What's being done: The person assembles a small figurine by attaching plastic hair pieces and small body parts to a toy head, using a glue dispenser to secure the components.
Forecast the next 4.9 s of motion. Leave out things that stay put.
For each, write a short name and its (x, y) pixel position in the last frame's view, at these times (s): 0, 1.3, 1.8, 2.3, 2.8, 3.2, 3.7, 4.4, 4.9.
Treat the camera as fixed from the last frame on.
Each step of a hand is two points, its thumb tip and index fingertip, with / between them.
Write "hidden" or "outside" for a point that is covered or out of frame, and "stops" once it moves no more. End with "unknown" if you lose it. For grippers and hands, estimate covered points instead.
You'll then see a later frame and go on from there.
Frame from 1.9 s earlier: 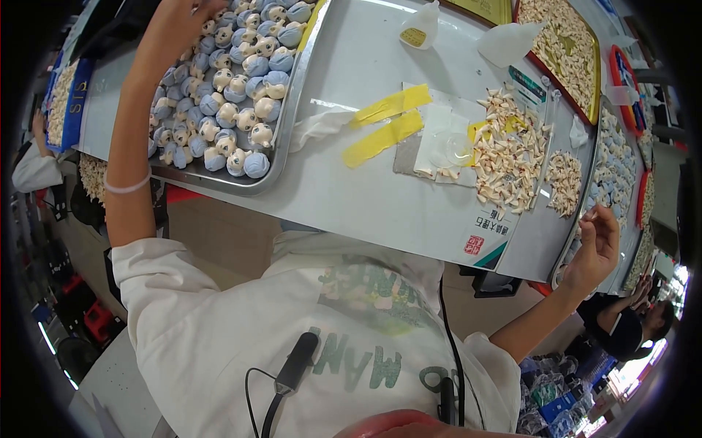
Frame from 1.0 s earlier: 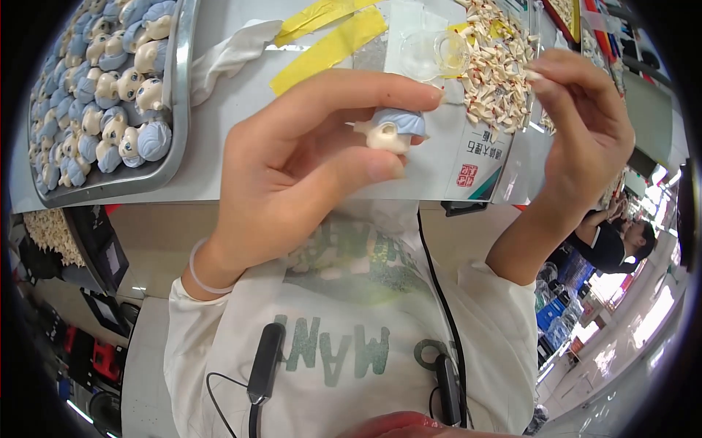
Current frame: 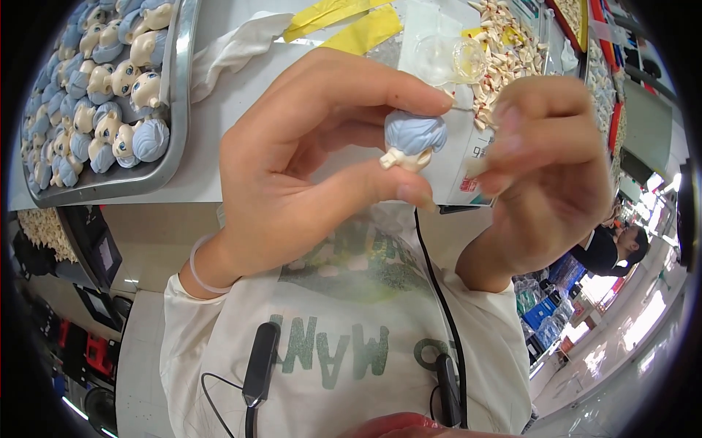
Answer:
blue-haired toy head: (414, 139) (402, 133) (401, 129) (407, 127) (403, 114) (414, 125) (416, 137) (403, 157) (409, 167)
small pointed cream toy ear: (474, 166) (422, 140) (419, 137) (422, 135) (410, 127) hidden hidden hidden hidden
small pointed cream toy ear: hidden hidden hidden (534, 88) (536, 81) (484, 61) (475, 68) (453, 170) (441, 166)
left hand: (426, 211)/(415, 90) (413, 169)/(407, 88) (411, 164)/(404, 84) (416, 163)/(402, 79) (420, 149)/(403, 60) (409, 156)/(420, 82) (419, 190)/(423, 110) (410, 252)/(408, 100) (401, 229)/(408, 123)
right hand: (485, 146)/(506, 141) (524, 91)/(524, 75) (530, 92)/(528, 84) (544, 101)/(545, 89) (548, 90)/(551, 79) (507, 61)/(522, 51) (499, 59)/(508, 50) (452, 183)/(485, 147) (410, 201)/(458, 167)

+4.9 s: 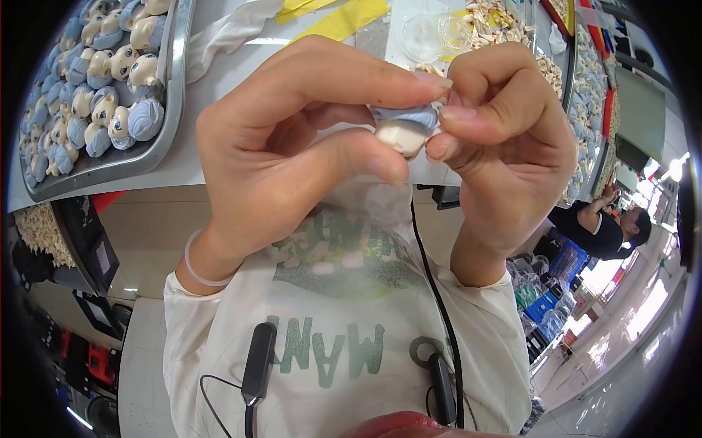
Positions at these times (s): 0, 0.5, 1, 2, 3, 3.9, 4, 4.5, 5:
blue-haired toy head: (404, 128) (415, 128) (586, 147) hidden hidden hidden hidden hidden hidden
small pointed cream toy ear: hidden hidden hidden hidden hidden (564, 93) (554, 74) (466, 34) (454, 31)
left hand: (399, 191)/(400, 87) (437, 169)/(378, 29) (388, 138)/(398, 87) unknown
right hand: (407, 166)/(453, 130) (400, 168)/(428, 90) (587, 139)/(590, 127) (554, 99)/(556, 91) (573, 104)/(574, 97) (559, 96)/(572, 83) (554, 80)/(564, 65) (471, 29)/(487, 13) (470, 29)/(486, 14)

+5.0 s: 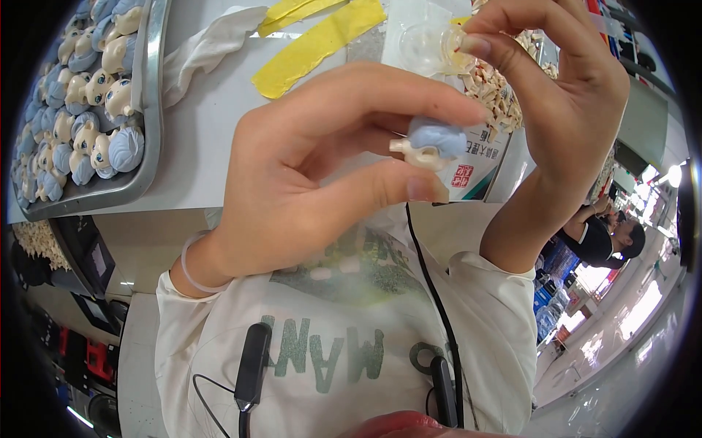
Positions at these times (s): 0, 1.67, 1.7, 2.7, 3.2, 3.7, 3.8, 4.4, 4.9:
blue-haired toy head: (434, 145) (425, 174) (426, 174) (424, 172) (430, 169) (430, 157) stops
small pointed cream toy ear: (458, 43) (447, 182) (447, 182) (445, 184) (443, 192) (426, 175) (422, 171) (389, 140) (388, 138)
small pointed cream toy ear: hidden hidden hidden (557, 119) (518, 68) (458, 44) (470, 44) (483, 160) (458, 157)
left hand: (432, 194)/(453, 104) (429, 234)/(434, 139) (430, 235)/(435, 140) (425, 222)/(433, 142) (426, 197)/(443, 132) (435, 204)/(445, 119) (428, 213)/(443, 121) (434, 222)/(422, 78) (426, 204)/(422, 104)
right hand: (476, 42)/(496, 26) (502, 81)/(492, 52) (503, 81)/(493, 54) (558, 122)/(563, 99) (532, 82)/(546, 57) (497, 48)/(499, 30) (504, 50)/(502, 32) (479, 172)/(509, 134) (439, 165)/(479, 148)

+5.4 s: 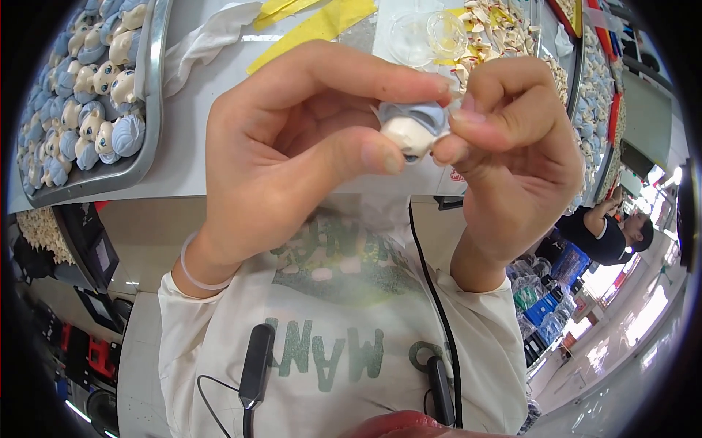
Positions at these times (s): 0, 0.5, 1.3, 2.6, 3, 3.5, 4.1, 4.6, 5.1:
blue-haired toy head: (411, 128) (437, 137) hidden hidden hidden hidden hidden hidden hidden
blue-haired toy head: hidden hidden hidden (66, 118) (36, 140) (345, 150) (427, 121) (421, 129) (404, 133)
small pointed cream toy ear: (445, 134) (464, 144) hidden hidden hidden hidden hidden hidden hidden
small pointed cream toy ear: hidden hidden hidden hidden hidden (537, 140) hidden hidden (532, 47)
left hand: (416, 175)/(406, 80) (426, 148)/(401, 34) unknown
right hand: (417, 165)/(465, 133) (417, 166)/(468, 99) (587, 166)/(594, 152) (584, 122)/(587, 113) (588, 141)/(597, 135) (565, 124)/(572, 110) (543, 150)/(543, 142) (569, 148)/(570, 139) (544, 54)/(557, 36)

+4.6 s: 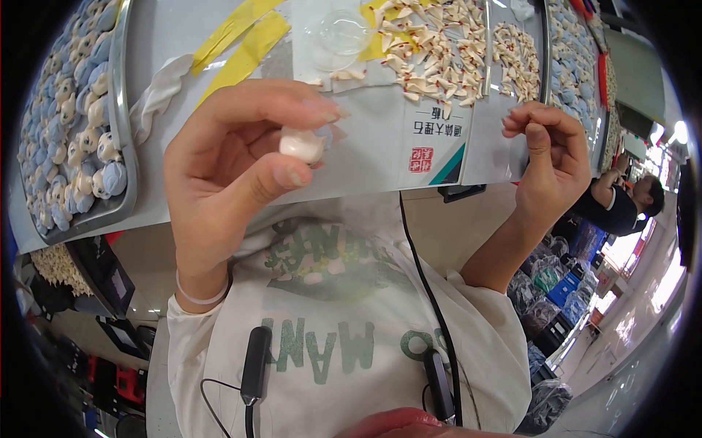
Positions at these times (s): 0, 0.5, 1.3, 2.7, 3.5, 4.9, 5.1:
blue-haired toy head: (305, 143) (292, 151) (303, 147) (266, 152) (258, 147) (310, 162) (299, 144)
small pointed cream toy ear: hidden (431, 17) (347, 34) (388, 149) (371, 168) (328, 164) (311, 152)
left hand: (308, 180)/(296, 110) (317, 205)/(302, 125) (317, 204)/(317, 132) (289, 249)/(280, 96) (274, 200)/(275, 92) (332, 189)/(307, 131) (326, 193)/(292, 118)
right hand: (534, 116)/(536, 107) (456, 19)/outside (386, 25)/(376, 3) (393, 165)/(428, 116) (377, 185)/(413, 138) (346, 142)/(358, 146) (453, 66)/(482, 47)

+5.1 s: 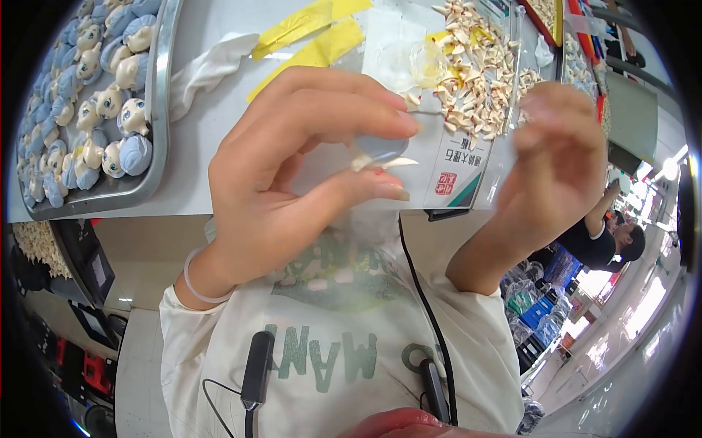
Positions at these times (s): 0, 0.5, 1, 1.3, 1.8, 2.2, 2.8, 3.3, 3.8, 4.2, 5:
blue-haired toy head: (378, 151) (372, 118) (352, 112) (348, 109) (346, 107) (348, 108) (354, 109) (358, 125) (354, 126) (361, 124) (367, 131)
small pointed cream toy ear: (399, 162) hidden hidden hidden hidden hidden hidden (325, 116) (322, 116) (333, 110) (345, 114)
small pointed cream toy ear: hidden hidden hidden hidden hidden hidden hidden hidden (501, 42) (475, 66) (451, 70)
translucent white glue bottle: hidden hidden (541, 77) (538, 80) (547, 96) (546, 93) hidden hidden hidden hidden hidden
left hand: (390, 201)/(385, 126) (375, 151)/(370, 80) (356, 132)/(364, 74) (358, 128)/(361, 65) (351, 125)/(354, 66) (367, 146)/(353, 69) (382, 152)/(359, 67) (385, 188)/(365, 97) (385, 172)/(360, 90) (392, 167)/(375, 79) (411, 188)/(377, 85)
right hand: (509, 111)/(536, 103) outside (554, 91)/(537, 48) (562, 93)/(545, 52) (557, 101)/(553, 62) (572, 104)/(557, 61) outside (521, 57)/(522, 44) (519, 45)/(520, 38) (486, 71)/(499, 62) (468, 67)/(468, 61)

